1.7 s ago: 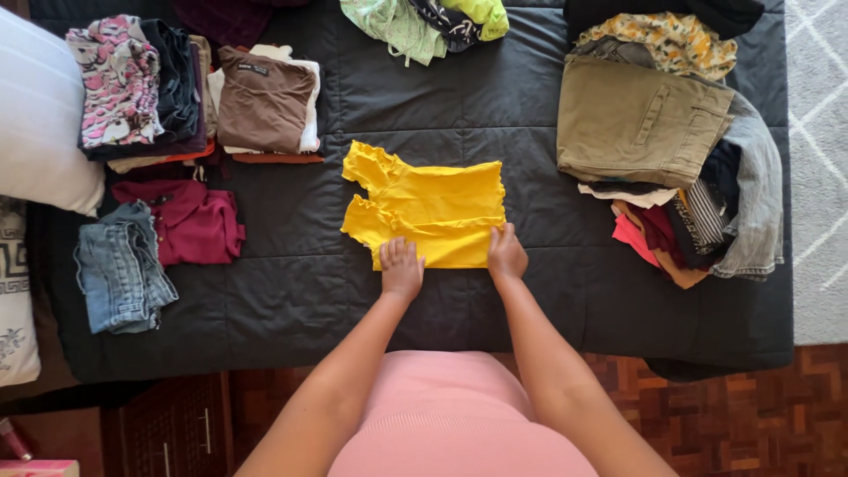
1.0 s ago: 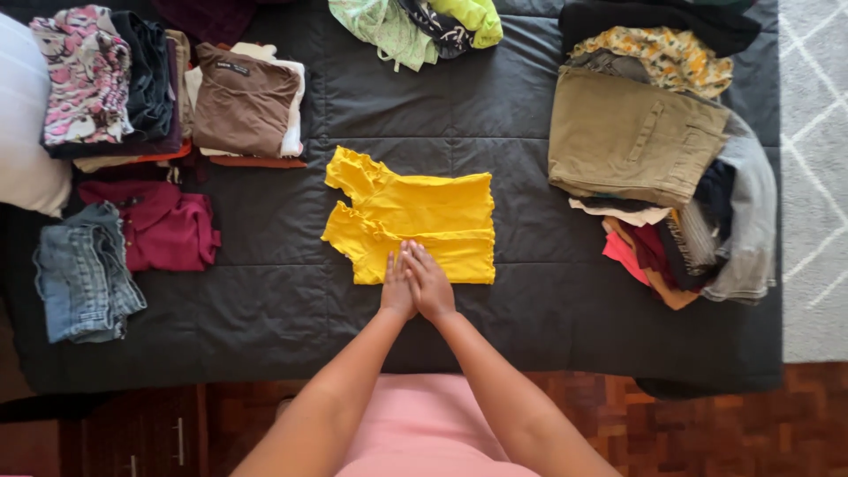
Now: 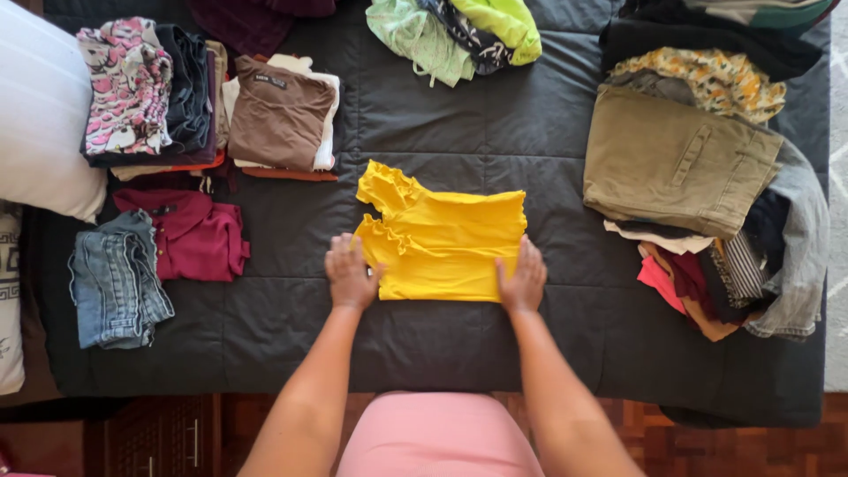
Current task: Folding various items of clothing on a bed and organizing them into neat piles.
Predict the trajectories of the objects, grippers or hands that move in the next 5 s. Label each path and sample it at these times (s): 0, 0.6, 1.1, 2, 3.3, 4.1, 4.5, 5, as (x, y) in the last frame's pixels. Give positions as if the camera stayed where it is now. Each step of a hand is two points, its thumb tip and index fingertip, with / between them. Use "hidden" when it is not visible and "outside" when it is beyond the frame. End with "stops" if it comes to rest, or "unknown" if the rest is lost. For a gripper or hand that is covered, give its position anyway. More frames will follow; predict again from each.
yellow top: (444, 241) (453, 236) (446, 261) (448, 252) (456, 260) (479, 252) (479, 248) (491, 242)
left hand: (388, 268)/(361, 236) (393, 186)/(392, 175) (377, 279)/(383, 272) (372, 236)/(372, 236) (399, 257)/(381, 246) (482, 260)/(472, 243) (498, 253)/(479, 234) (475, 256)/(478, 223)
right hand: (496, 261)/(528, 236) (505, 201)/(502, 194) (513, 275)/(507, 275) (525, 237)/(519, 234) (416, 277)/(423, 248) (525, 269)/(491, 244) (497, 266)/(488, 256) (457, 239)/(462, 217)

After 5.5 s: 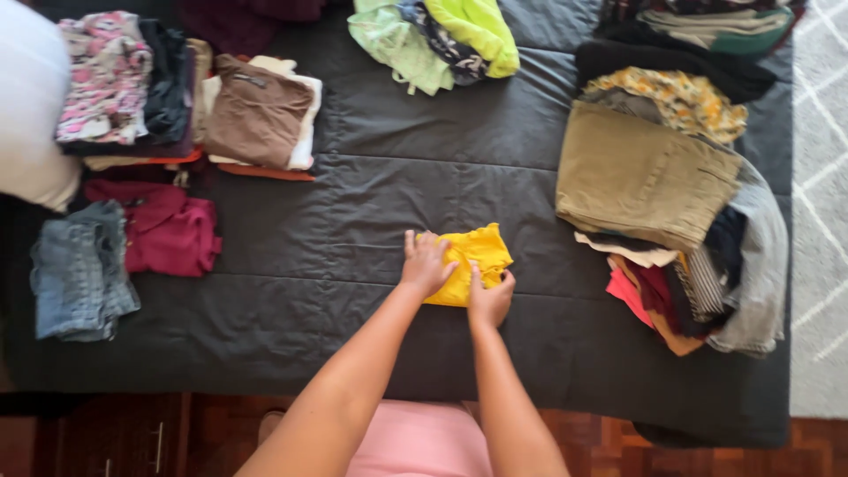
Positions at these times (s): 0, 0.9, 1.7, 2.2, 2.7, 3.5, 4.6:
yellow top: (466, 261) (335, 270) (254, 110) (238, 107) (243, 106) (247, 128) (247, 128)
khaki shorts: (644, 175) (644, 175) (644, 175) (644, 175) (644, 175) (644, 175) (617, 181)
left hand: (459, 264)/(448, 240) (312, 262)/(319, 246) (219, 93)/(215, 90) (201, 96)/(201, 110) (264, 104)/(246, 70) (291, 177)/(256, 146) (529, 404)/(528, 355)
right hand: (476, 265)/(509, 265) (364, 280)/(353, 251) (268, 119)/(287, 113) (259, 117)/(280, 116) (243, 145)/(258, 111) (344, 310)/(353, 272) (672, 257)/(723, 259)

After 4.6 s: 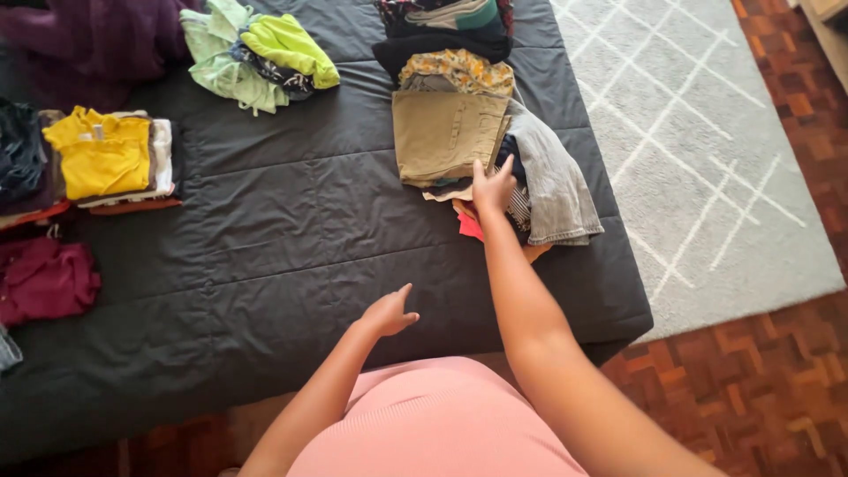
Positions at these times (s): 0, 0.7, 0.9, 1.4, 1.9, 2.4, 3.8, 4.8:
khaki shorts: (448, 135) (346, 242) (360, 259) (337, 281) (329, 281) (332, 289) (340, 274) (314, 290)
left hand: (417, 320)/(408, 281) (323, 260)/(338, 258) (332, 309)/(328, 302) (270, 322)/(263, 315) (258, 293)/(233, 302) (251, 304)/(240, 319) (335, 317)/(325, 284) (250, 295)/(238, 281)
right hand: (476, 160)/(514, 152) (368, 332)/(344, 312) (399, 345)/(381, 327) (405, 282)/(410, 273) (375, 304)/(377, 288) (430, 286)/(432, 286) (353, 262)/(327, 258) (314, 263)/(301, 236)

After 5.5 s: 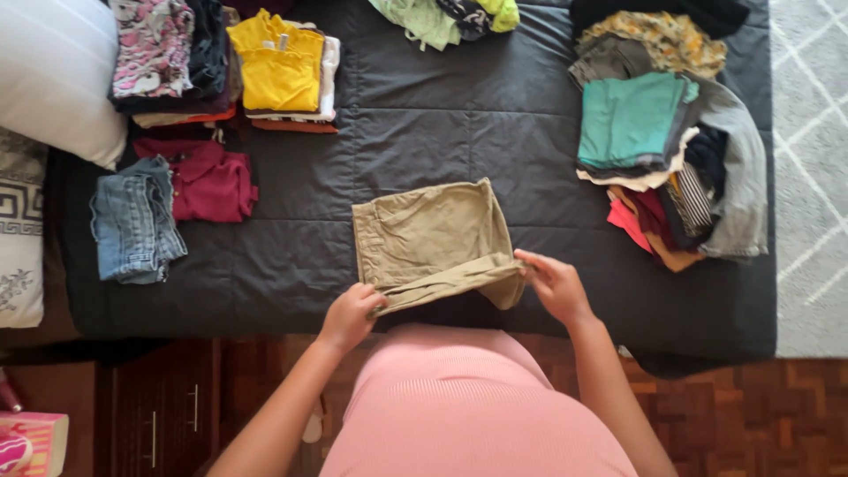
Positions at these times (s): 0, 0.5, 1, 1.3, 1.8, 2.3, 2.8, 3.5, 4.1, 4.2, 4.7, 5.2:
khaki shorts: (435, 245) (445, 253) (450, 255) (447, 258) (441, 255) (438, 246) (430, 250) (444, 243) (433, 238) (433, 237) (434, 238) (441, 242)
left hand: (374, 313)/(384, 306) (376, 304)/(385, 299) (380, 305)/(387, 299) (383, 274)/(386, 266) (382, 245)/(380, 236) (374, 234)/(354, 227) (376, 251)/(373, 239) (377, 216)/(367, 209) (396, 222)/(378, 206) (400, 226)/(380, 206) (405, 227)/(376, 202) (405, 232)/(379, 205)
right hand: (524, 272)/(517, 255) (535, 284)/(532, 303) (538, 287)/(535, 270) (530, 272)/(521, 245) (526, 226)/(514, 227) (500, 247)/(510, 239) (460, 235)/(451, 210) (484, 200)/(490, 188) (412, 221)/(423, 194) (413, 221)/(424, 193) (454, 208)/(468, 180) (466, 273)/(480, 246)

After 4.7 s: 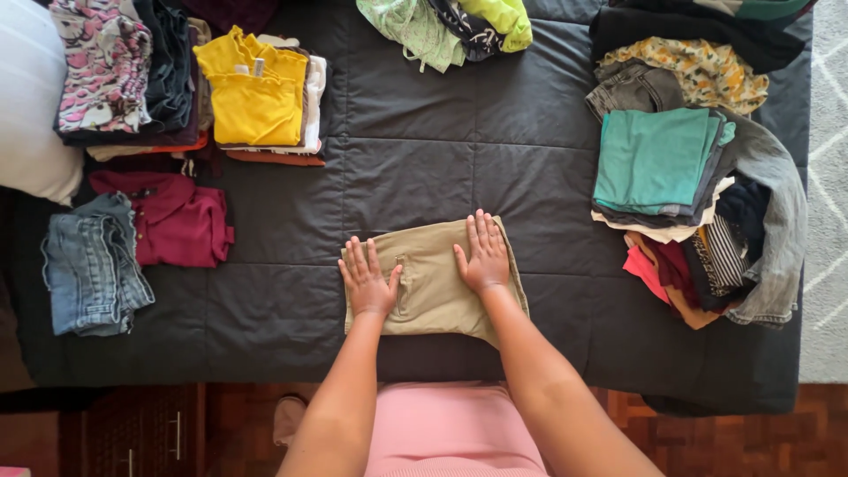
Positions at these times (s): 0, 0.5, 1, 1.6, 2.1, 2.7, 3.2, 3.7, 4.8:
khaki shorts: (433, 278) (441, 283) (438, 281) (471, 260) (467, 259) (457, 274) (462, 272) (441, 280) (469, 275)
left hand: (400, 265)/(369, 237) (401, 269)/(372, 239) (381, 289)/(355, 284) (514, 305)/(495, 268) (493, 285)/(468, 266) (396, 257)/(394, 246) (411, 269)/(407, 248) (390, 278)/(382, 264) (449, 268)/(435, 268)
right hand: (456, 244)/(472, 213) (467, 318)/(484, 289) (434, 272)/(443, 246) (512, 307)/(489, 258) (470, 252)/(447, 236) (434, 266)/(431, 268) (422, 261)/(429, 239) (412, 247)/(409, 235) (430, 245)/(423, 230)

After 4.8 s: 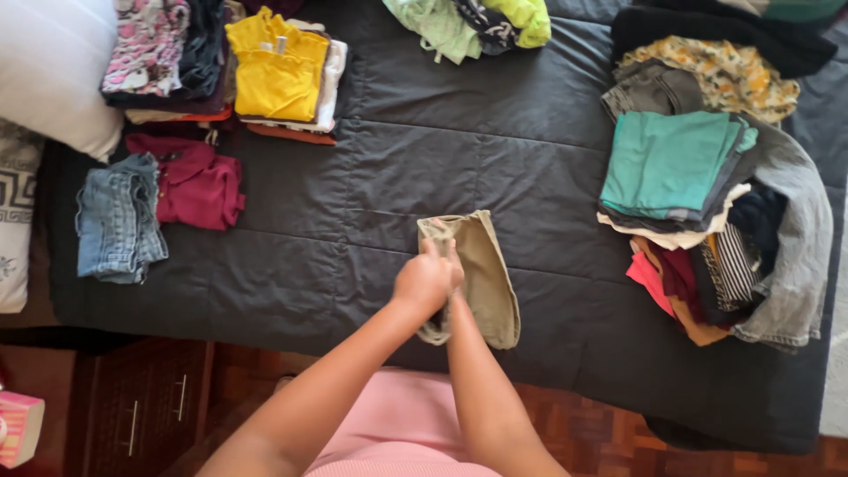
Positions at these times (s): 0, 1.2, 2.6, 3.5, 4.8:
khaki shorts: (468, 276) (456, 268) (460, 271) (301, 294) (125, 74)
left hand: (447, 265)/(434, 265) (471, 319)/(463, 281) (453, 297)/(432, 285) (274, 308)/(286, 296) (152, 117)/(163, 111)
right hand: (432, 242)/(427, 227) (471, 254)/(448, 249) (478, 276)/(471, 269) (300, 305)/(302, 277) (121, 62)/(125, 47)

